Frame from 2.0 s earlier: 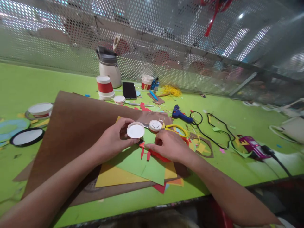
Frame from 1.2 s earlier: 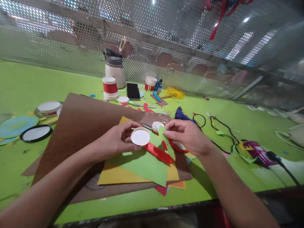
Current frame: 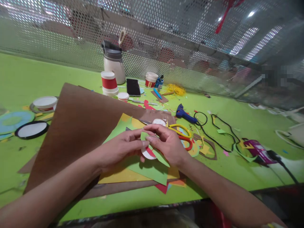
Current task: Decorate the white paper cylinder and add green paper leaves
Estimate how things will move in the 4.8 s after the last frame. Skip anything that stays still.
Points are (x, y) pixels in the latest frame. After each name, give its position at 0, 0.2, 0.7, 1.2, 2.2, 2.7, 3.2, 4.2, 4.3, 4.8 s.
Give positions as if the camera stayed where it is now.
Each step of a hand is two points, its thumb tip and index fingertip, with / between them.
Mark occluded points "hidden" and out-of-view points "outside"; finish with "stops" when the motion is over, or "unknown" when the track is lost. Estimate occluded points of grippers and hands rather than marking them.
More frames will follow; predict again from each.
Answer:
plain white paper cylinder with red band: (148, 152) (147, 150) (141, 146) (139, 146) (137, 146) (138, 143) (130, 133) (129, 133) (128, 133) (127, 138)
green paper leaf with red pieces: (154, 149) (153, 149) (148, 144) (146, 144) (144, 144) (143, 140) (132, 132) (129, 133) (130, 133) (133, 122)
white paper cylinder with folded tabs inside: (159, 122) (159, 122) (159, 122) (159, 122) (159, 122) (159, 122) (159, 122) (157, 122) (158, 119) (138, 136)
left hand: (151, 144)/(159, 135) (150, 138)/(157, 138) (143, 129)/(151, 130) (145, 131)/(149, 130) (140, 123)/(147, 126) (145, 133)/(141, 138) (137, 123)/(137, 125) (137, 125)/(137, 125) (137, 125)/(137, 126) (139, 129)/(138, 129)
right hand: (147, 139)/(145, 129) (148, 137)/(145, 130) (149, 139)/(150, 137) (148, 140)/(149, 135) (145, 142)/(147, 133) (145, 140)/(148, 131) (155, 158)/(150, 149) (156, 126)/(156, 112) (156, 125)/(155, 109) (140, 145)/(135, 121)

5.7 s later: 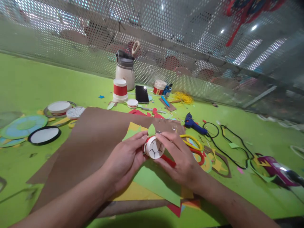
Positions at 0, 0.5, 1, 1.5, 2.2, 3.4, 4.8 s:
plain white paper cylinder with red band: (146, 146) (145, 147) (146, 144) (149, 146) (151, 145) (152, 143) (156, 144)
green paper leaf with red pieces: (152, 131) (151, 132) (150, 140) (155, 133) (157, 133) (159, 133) (163, 134)
white paper cylinder with folded tabs inside: (155, 148) (155, 147) (159, 144) (159, 147) (159, 147) (163, 146) (166, 147)
left hand: (150, 137)/(150, 134) (149, 135)/(149, 133) (148, 134)/(151, 128) (153, 137)/(154, 132) (155, 140)/(156, 132) (167, 148)/(161, 132) (159, 148)/(162, 134)
right hand: (158, 158)/(156, 135) (159, 159)/(160, 137) (159, 151)/(160, 133) (154, 156)/(161, 140) (153, 157)/(163, 138) (155, 155)/(164, 139) (157, 155)/(167, 139)

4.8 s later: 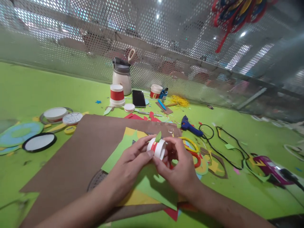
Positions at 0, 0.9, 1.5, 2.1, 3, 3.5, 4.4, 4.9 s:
green paper leaf with red pieces: (158, 137) (155, 136) (156, 138) (156, 136) (159, 137) (156, 137) (165, 149) (146, 129)
white paper cylinder with folded tabs inside: (160, 149) (159, 148) (159, 151) (158, 149) (163, 148) (158, 151) (161, 171) (148, 146)
left hand: (154, 151)/(158, 138) (153, 144)/(155, 137) (155, 146)/(158, 137) (155, 145)/(157, 135) (156, 148)/(158, 133) (165, 152)/(163, 149) (168, 163)/(167, 166) (153, 141)/(156, 141)
right hand: (153, 158)/(162, 142) (159, 150)/(158, 141) (158, 151)/(158, 144) (156, 152)/(158, 142) (158, 160)/(163, 139) (153, 166)/(162, 138) (168, 147)/(168, 151) (156, 152)/(156, 160)

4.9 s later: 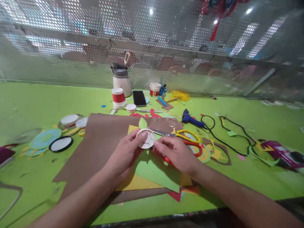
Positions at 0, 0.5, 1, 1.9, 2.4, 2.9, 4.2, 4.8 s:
green paper leaf with red pieces: (143, 125) (143, 125) (143, 127) (144, 127) (141, 125) (141, 126) (144, 134) (144, 134)
white paper cylinder with folded tabs inside: (146, 139) (146, 141) (145, 141) (147, 140) (143, 137) (142, 138) (144, 148) (145, 148)
left hand: (150, 134)/(153, 134) (150, 135)/(151, 137) (150, 136)/(152, 136) (150, 136)/(151, 134) (146, 133)/(147, 128) (146, 134)/(147, 131) (150, 142)/(148, 140) (149, 141)/(148, 139)
right hand: (153, 143)/(155, 151) (149, 155)/(153, 159) (150, 154)/(154, 159) (147, 157)/(152, 161) (152, 163)/(153, 165) (155, 151)/(164, 158) (161, 143)/(160, 149) (159, 145)/(158, 152)

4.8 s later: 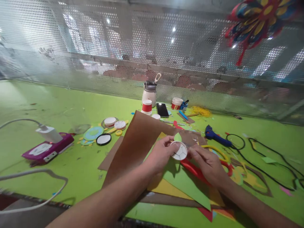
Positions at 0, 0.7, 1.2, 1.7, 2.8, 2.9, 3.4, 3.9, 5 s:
green paper leaf with red pieces: (178, 138) (174, 137) (175, 136) (172, 134) (186, 142) (190, 146) (191, 150) (193, 150) (185, 131)
white paper cylinder with folded tabs inside: (179, 151) (174, 148) (174, 148) (171, 145) (184, 155) (187, 159) (188, 164) (189, 164) (186, 145)
left hand: (184, 145)/(181, 144) (179, 144)/(176, 141) (181, 143)/(176, 141) (176, 139)/(174, 141) (189, 150)/(182, 139) (193, 154)/(185, 140) (196, 159)/(185, 140) (197, 158)/(186, 142) (187, 144)/(184, 134)
right hand: (190, 152)/(188, 159) (182, 161)/(179, 162) (183, 158)/(180, 158) (183, 152)/(182, 155) (195, 141)/(190, 144) (193, 144)/(189, 146) (193, 146)/(194, 152) (192, 148)/(195, 153) (193, 150)/(190, 140)

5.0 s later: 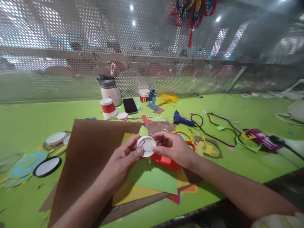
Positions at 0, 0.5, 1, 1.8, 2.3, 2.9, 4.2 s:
green paper leaf with red pieces: (143, 132) (144, 132) (144, 132) (148, 139) (148, 136) (148, 133) (149, 136)
white paper cylinder with folded tabs inside: (146, 146) (147, 146) (147, 146) (154, 153) (153, 153) (150, 149) (151, 152)
left hand: (145, 147)/(145, 134) (145, 145)/(147, 136) (141, 143)/(148, 138) (144, 151)/(145, 142) (145, 151)/(145, 143) (143, 144)/(148, 140) (145, 144)/(150, 144)
right hand: (152, 150)/(151, 139) (152, 149)/(152, 140) (154, 145)/(152, 140) (163, 148)/(159, 147) (164, 147)/(161, 148) (162, 144)/(162, 149) (159, 145)/(156, 145)

